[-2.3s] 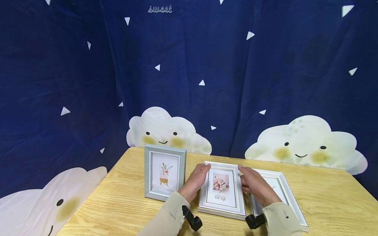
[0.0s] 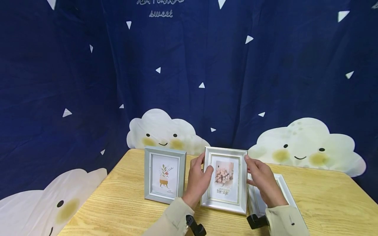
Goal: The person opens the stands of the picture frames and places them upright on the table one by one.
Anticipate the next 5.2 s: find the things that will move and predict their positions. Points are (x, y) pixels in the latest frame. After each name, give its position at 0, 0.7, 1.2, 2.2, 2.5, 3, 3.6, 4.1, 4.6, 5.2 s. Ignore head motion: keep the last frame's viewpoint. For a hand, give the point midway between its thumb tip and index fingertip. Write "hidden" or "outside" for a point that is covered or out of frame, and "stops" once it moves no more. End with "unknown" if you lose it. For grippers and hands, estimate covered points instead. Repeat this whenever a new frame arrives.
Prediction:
white picture frame with pink flower photo: (224, 180) (225, 179) (226, 179) (224, 180) (225, 179) (225, 180) (226, 180) (228, 177) (229, 168) (230, 163)
left hand: (209, 159) (209, 159) (207, 159) (206, 159) (206, 159) (206, 158) (208, 159) (208, 156) (208, 151) (210, 149)
right hand: (248, 158) (248, 158) (248, 162) (248, 163) (248, 163) (246, 170) (243, 178) (246, 176) (249, 169) (252, 165)

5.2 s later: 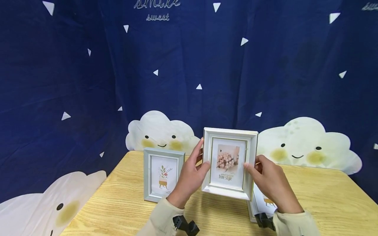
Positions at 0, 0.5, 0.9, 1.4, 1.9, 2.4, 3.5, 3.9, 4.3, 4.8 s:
white picture frame with pink flower photo: (228, 163) (232, 160) (233, 159) (237, 163) (243, 167) (245, 168) stops
left hand: (208, 149) (211, 149) (213, 151) (221, 157) (229, 165) (232, 168) (228, 191) (227, 192) (224, 190) (220, 185)
right hand: (249, 164) (253, 157) (253, 152) (254, 152) (252, 151) (252, 151) (254, 151) stops

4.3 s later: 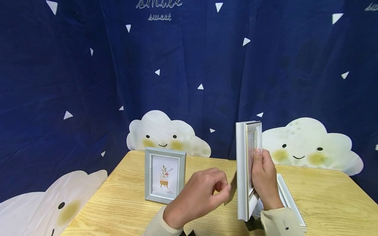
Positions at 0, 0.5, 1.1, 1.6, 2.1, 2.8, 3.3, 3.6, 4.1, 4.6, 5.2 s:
white picture frame with pink flower photo: (249, 168) (250, 168) (249, 169) (248, 169) (248, 169) (246, 169) (244, 169) (239, 169) (232, 170) (229, 173) (226, 179)
left hand: (226, 190) (221, 186) (216, 181) (209, 173) (210, 174) (210, 173) (216, 167) (219, 165) (218, 166) (215, 170) (213, 177)
right hand: (256, 152) (257, 151) (255, 151) (254, 152) (254, 152) (253, 152) (253, 152) (250, 152) (246, 153) (241, 156) (239, 163)

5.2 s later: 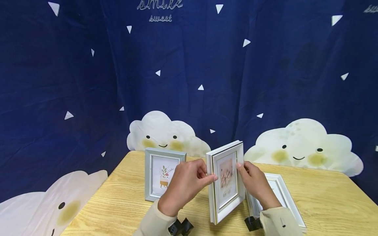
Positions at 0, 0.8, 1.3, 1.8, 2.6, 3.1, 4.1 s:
white picture frame with pink flower photo: (226, 180) (224, 186) (222, 187) stops
left hand: (213, 177) (208, 187) (204, 189) (201, 189) (200, 186) (203, 166) (211, 169)
right hand: (239, 164) (237, 170) (236, 172) (234, 173) (234, 170) (236, 161) (234, 158)

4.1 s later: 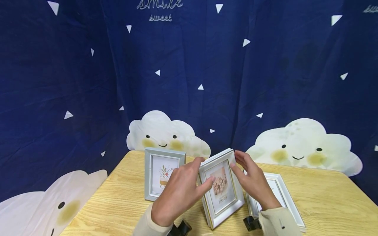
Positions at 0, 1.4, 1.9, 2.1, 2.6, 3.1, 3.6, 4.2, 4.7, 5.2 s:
left hand: (211, 169) (212, 164) (211, 165) (211, 165) (211, 165) (212, 164) (226, 164) (267, 173) (276, 165) (271, 168)
right hand: (234, 158) (240, 156) (242, 157) (242, 158) (241, 158) (242, 157) (254, 156) (280, 158) (287, 161) (291, 169)

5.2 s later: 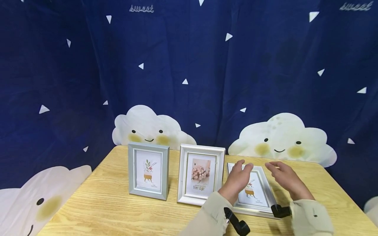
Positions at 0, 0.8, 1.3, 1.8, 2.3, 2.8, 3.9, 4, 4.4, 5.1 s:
white picture frame with potted plant drawing: (249, 188) (249, 189) (250, 189) (250, 189) (251, 189) (255, 187) (261, 182) (262, 182) (265, 180) (268, 181)
left hand: (251, 162) (240, 165) (239, 167) (240, 167) (240, 166) (242, 163) (247, 157) (248, 157) (250, 156) (252, 157)
right hand: (269, 162) (266, 170) (264, 172) (266, 172) (270, 172) (276, 168) (288, 162) (289, 161) (291, 161) (293, 163)

